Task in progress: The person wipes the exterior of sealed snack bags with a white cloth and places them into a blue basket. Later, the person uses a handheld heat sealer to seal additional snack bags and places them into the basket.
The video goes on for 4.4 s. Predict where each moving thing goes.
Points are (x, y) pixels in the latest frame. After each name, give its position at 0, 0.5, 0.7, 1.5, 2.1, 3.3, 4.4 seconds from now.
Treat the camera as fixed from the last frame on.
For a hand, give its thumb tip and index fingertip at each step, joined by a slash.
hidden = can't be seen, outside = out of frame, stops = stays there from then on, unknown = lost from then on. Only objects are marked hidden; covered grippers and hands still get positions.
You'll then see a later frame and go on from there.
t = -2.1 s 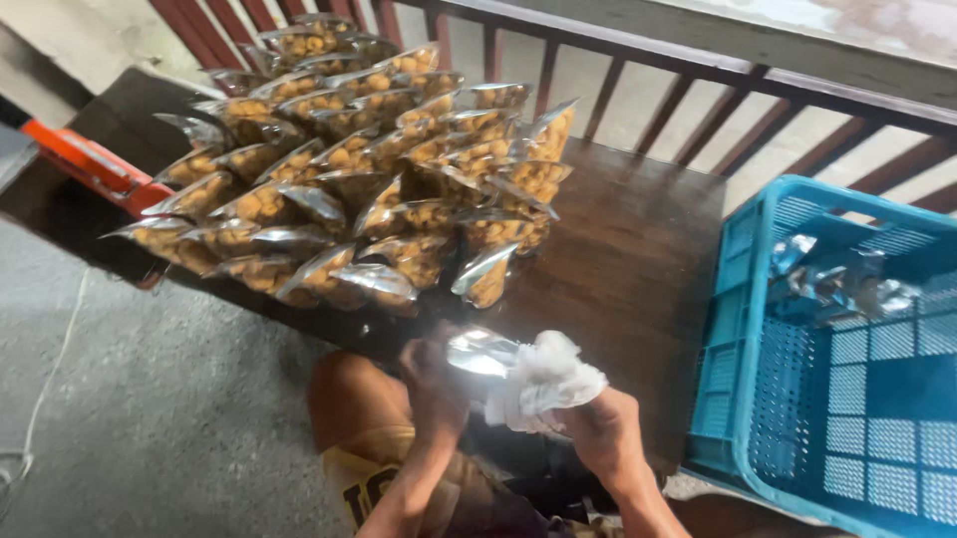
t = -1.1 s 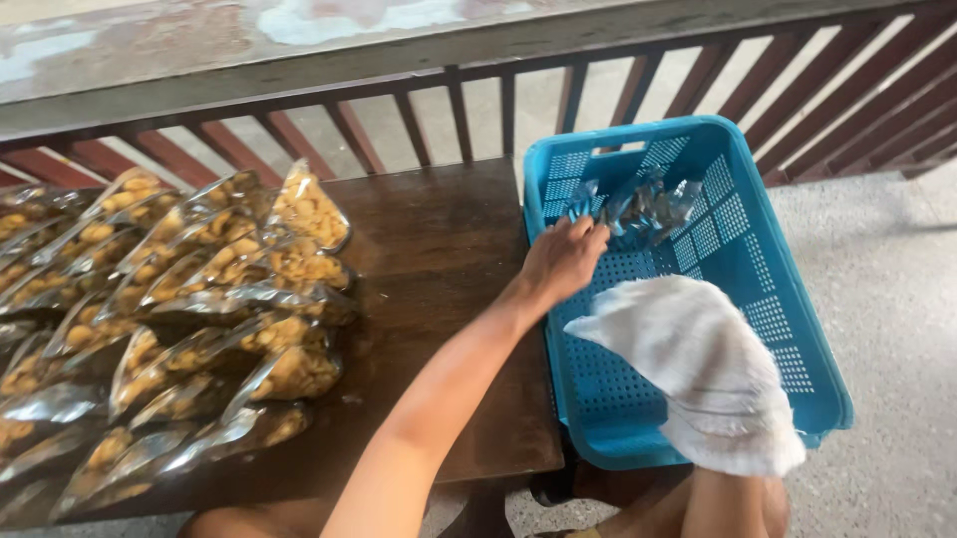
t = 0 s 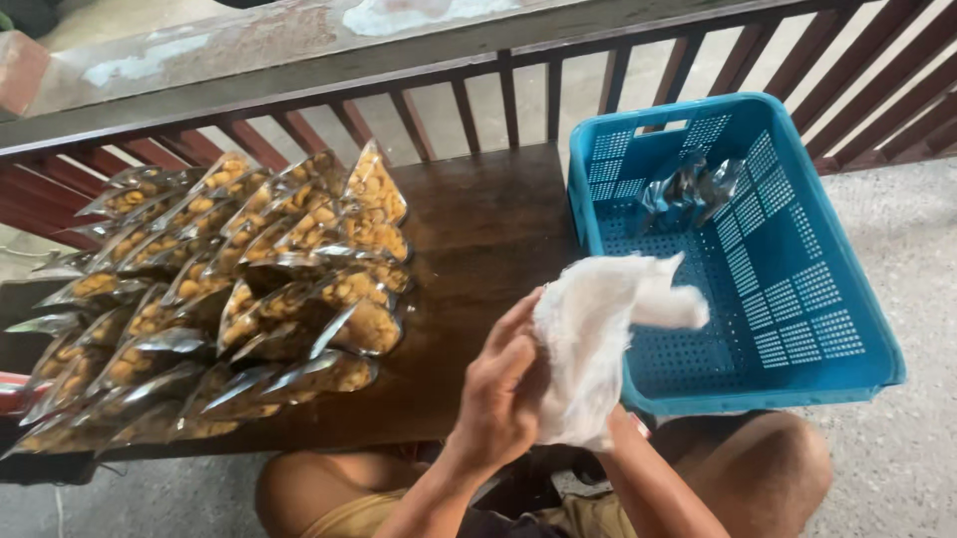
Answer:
white cloth: (598, 336) (510, 373) (482, 381) (501, 439) (529, 398) (527, 398) (549, 402)
clear and silver snack bag: (538, 366) (461, 378) (441, 388) (456, 381) (451, 396) (469, 406) (471, 398)
left hand: (547, 360)/(554, 357) (439, 387)/(443, 383) (440, 388)/(450, 380) (436, 374)/(435, 353) (478, 413)/(451, 382) (465, 366)/(458, 361) (467, 375)/(474, 374)
right hand: (530, 338)/(540, 295) (468, 381)/(477, 334) (454, 389)/(462, 345) (467, 437)/(464, 420) (498, 397)/(486, 384) (511, 392)/(506, 376) (524, 414)/(521, 390)

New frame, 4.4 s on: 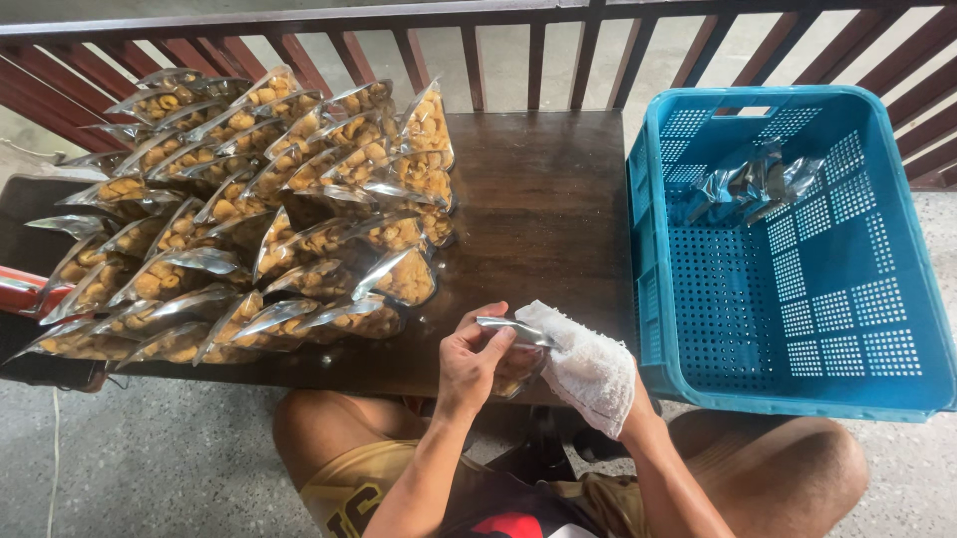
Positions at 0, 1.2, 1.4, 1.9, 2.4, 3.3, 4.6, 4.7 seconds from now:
white cloth: (588, 368) (575, 371) (578, 366) (592, 193) (549, 131) outside (553, 314) (566, 314)
clear and silver snack bag: (516, 353) (491, 360) (495, 351) (523, 197) (451, 141) (451, 152) stops
clear and silver snack bag: (719, 190) (719, 190) (719, 190) (719, 190) (719, 190) (719, 190) (514, 283) (518, 286)
left hand: (508, 329)/(515, 330) (532, 350)/(529, 343) (520, 329)/(519, 318) (485, 326)/(486, 348) (469, 317)/(478, 327) (727, 160)/(749, 156) (536, 315)/(546, 304) (542, 319)/(546, 303)
right hand: (560, 376)/(559, 352) (546, 385)/(547, 365) (560, 347)/(554, 334) (571, 184)/(572, 175) (538, 108)/(536, 112) outside (535, 320)/(552, 278) (539, 324)/(556, 274)

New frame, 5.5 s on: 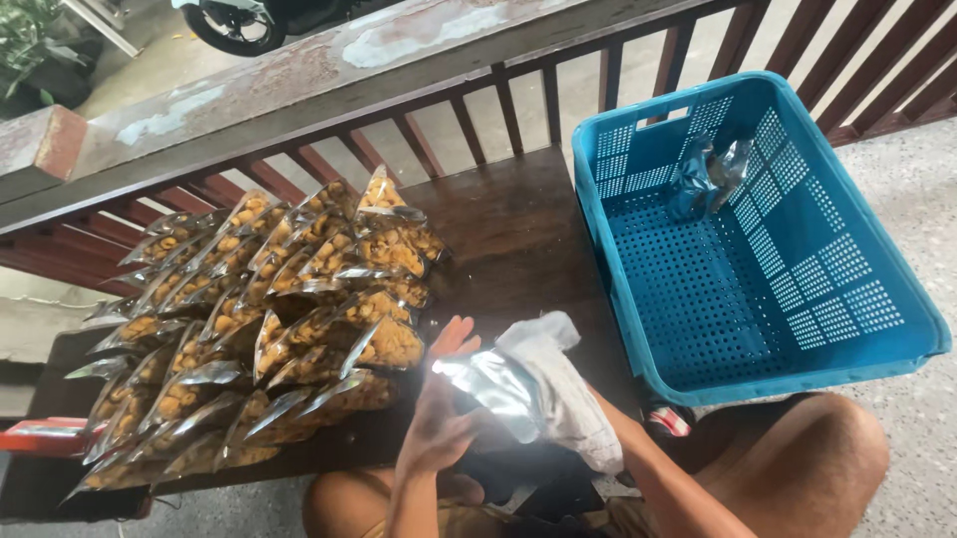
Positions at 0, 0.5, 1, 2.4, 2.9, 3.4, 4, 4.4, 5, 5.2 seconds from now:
white cloth: (564, 386) (572, 386) (533, 391) (559, 390) (543, 395) (549, 405) (631, 339) (675, 362) (794, 361) (836, 313)
clear and silver snack bag: (493, 390) (504, 390) (504, 404) (505, 381) (487, 395) (466, 374) (382, 358) (360, 378) stops
left hand: (500, 410)/(455, 336) (523, 398)/(490, 377) (527, 411)/(500, 376) (519, 375)/(512, 373) (509, 379)/(508, 372) (449, 376)/(453, 364) (365, 389)/(372, 378) (625, 325)/(626, 360) (690, 173)/(715, 150) (676, 178)/(682, 164)
right hand: (536, 423)/(525, 389) (537, 377)/(523, 359) (526, 386)/(513, 372) (551, 388)/(542, 381) (533, 400)/(531, 384) (539, 412)/(539, 387) (630, 333)/(624, 316) (707, 319)/(699, 308) (791, 346)/(779, 331) (840, 281)/(797, 268)

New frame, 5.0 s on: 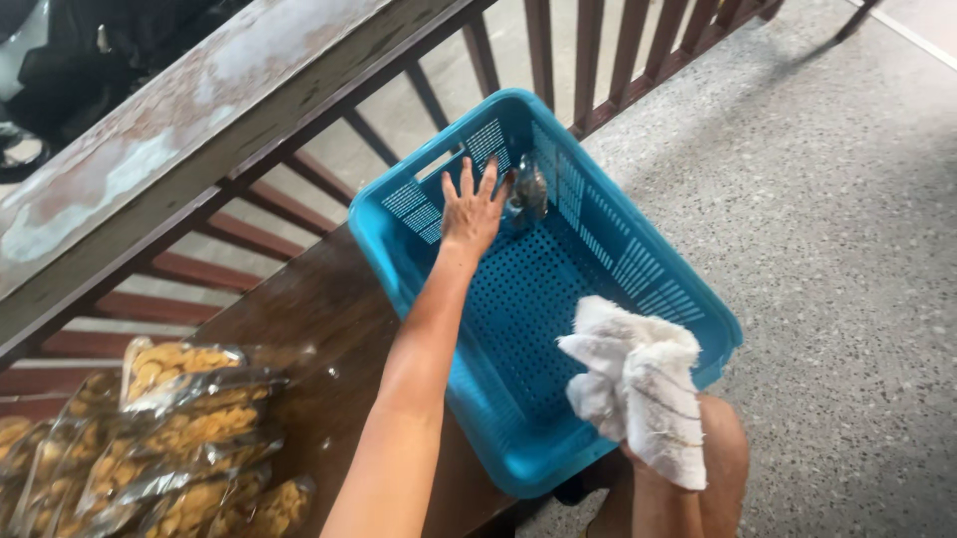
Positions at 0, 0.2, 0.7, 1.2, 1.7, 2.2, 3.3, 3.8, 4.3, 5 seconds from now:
white cloth: (639, 384) (618, 390) (490, 411) (401, 466) outside outside (450, 497) (455, 491) (446, 504) (445, 508)
clear and silver snack bag: (508, 203) (502, 218) (432, 374) (329, 520) outside outside outside outside outside outside
left hand: (494, 203)/(508, 172) (488, 206)/(490, 187) (401, 419)/(392, 402) outside outside outside outside/(359, 519) (340, 523)/(324, 529) (348, 525)/(346, 509) (367, 527)/(362, 525)
right hand: (630, 370)/(618, 353) (607, 360)/(578, 337) (452, 429)/(435, 407) (373, 526)/(363, 481) outside/(362, 529) outside (422, 500)/(404, 497) (418, 480)/(406, 488) (405, 507)/(384, 496) (407, 527)/(398, 518)

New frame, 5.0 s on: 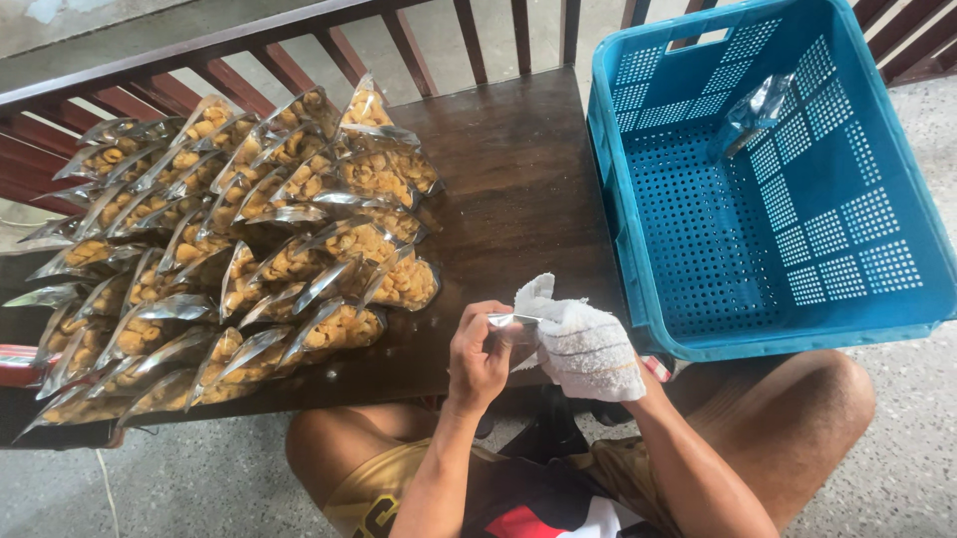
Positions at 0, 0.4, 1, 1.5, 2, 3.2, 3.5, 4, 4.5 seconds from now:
white cloth: (583, 345) (570, 351) (562, 344) (567, 344) (565, 342) (814, 284) (896, 291) (806, 305) (845, 285)
clear and silver snack bag: (511, 336) (509, 345) (504, 346) (505, 352) (491, 328) (404, 119) (415, 107) stops
clear and silver snack bag: (757, 114) (757, 114) (757, 114) (757, 114) (757, 114) (757, 114) (757, 114) (733, 118) (697, 180)
left hand: (516, 326)/(511, 323) (511, 332)/(510, 326) (504, 337)/(501, 333) (504, 339)/(501, 339) (434, 300)/(450, 289) (392, 81)/(374, 90) (597, 82)/(575, 87) (730, 109)/(738, 92) (635, 169)/(634, 170)
right hand: (543, 345)/(532, 336) (551, 341)/(538, 335) (522, 338)/(517, 328) (532, 359)/(527, 351) (527, 331)/(509, 308) (881, 281)/(832, 243) (953, 286)/(885, 241) (849, 310)/(804, 281) (898, 247)/(851, 199)

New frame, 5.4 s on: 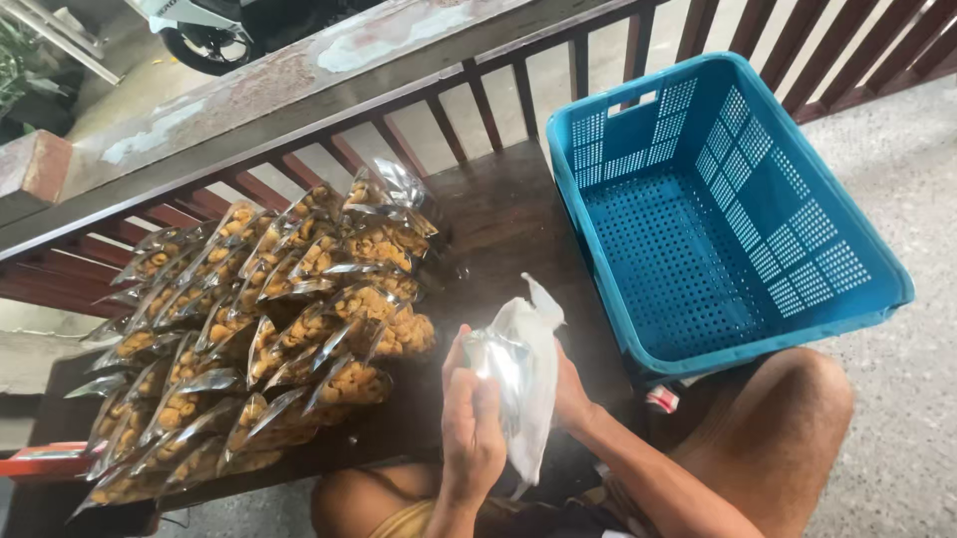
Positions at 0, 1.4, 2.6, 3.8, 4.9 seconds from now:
white cloth: (532, 374) (534, 390) (553, 375) (549, 400) (541, 382)
clear and silver snack bag: (498, 374) (487, 403) (499, 373) (485, 395) (489, 370)
left hand: (488, 377)/(495, 380) (500, 408)/(461, 391) (511, 371)/(485, 352) (531, 366)/(520, 362) (498, 345)/(491, 338)
right hand: (509, 361)/(497, 340) (511, 409)/(507, 384) (540, 382)/(535, 369) (538, 384)/(540, 362) (542, 374)/(544, 352)

